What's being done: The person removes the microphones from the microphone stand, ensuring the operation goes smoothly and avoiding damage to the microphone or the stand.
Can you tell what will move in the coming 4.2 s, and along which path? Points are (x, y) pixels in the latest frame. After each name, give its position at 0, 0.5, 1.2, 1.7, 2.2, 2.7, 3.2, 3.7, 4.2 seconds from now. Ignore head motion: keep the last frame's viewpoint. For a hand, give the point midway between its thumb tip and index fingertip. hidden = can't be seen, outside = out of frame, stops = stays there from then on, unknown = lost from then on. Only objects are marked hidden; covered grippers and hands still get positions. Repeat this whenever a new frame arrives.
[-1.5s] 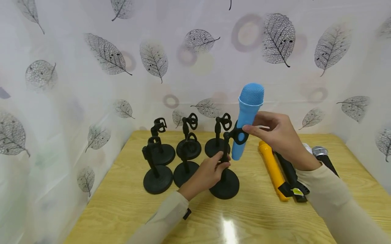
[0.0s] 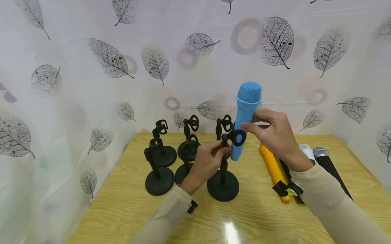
blue microphone: (244, 119) (246, 111) (245, 114) (249, 102) (270, 84) (277, 87) (270, 115) (262, 141) (258, 156)
right hand: (242, 120) (245, 113) (242, 121) (248, 110) (263, 95) (272, 94) (270, 117) (262, 139) (258, 155)

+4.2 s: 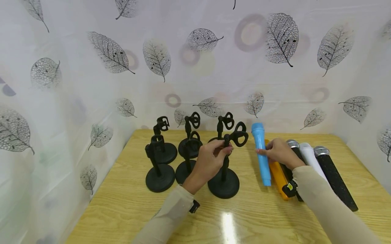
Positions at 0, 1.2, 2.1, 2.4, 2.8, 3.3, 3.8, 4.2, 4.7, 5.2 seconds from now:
blue microphone: (261, 154) (259, 165) stops
left hand: (233, 149) (233, 149) (228, 140) (227, 136) (229, 133) (231, 136) (232, 136) unknown
right hand: (259, 153) (258, 164) (263, 147) (258, 135) (250, 124) (244, 128) (244, 129) stops

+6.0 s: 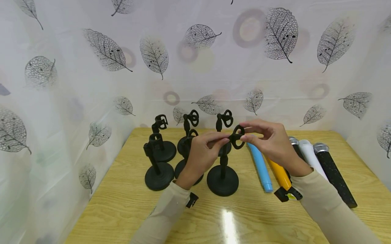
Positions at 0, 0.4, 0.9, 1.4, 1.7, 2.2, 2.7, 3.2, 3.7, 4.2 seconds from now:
black microphone stand: (224, 165) (223, 165) (223, 165) (223, 165) (224, 165) (223, 165) (223, 166) (223, 165) (223, 164) (222, 156)
left hand: (230, 138) (230, 139) (229, 141) (229, 145) (229, 146) (229, 149) (228, 149) (226, 156) (226, 155) (224, 148)
right hand: (242, 131) (241, 132) (241, 135) (240, 138) (239, 139) (239, 143) (239, 143) (238, 160) (228, 180) (226, 172)

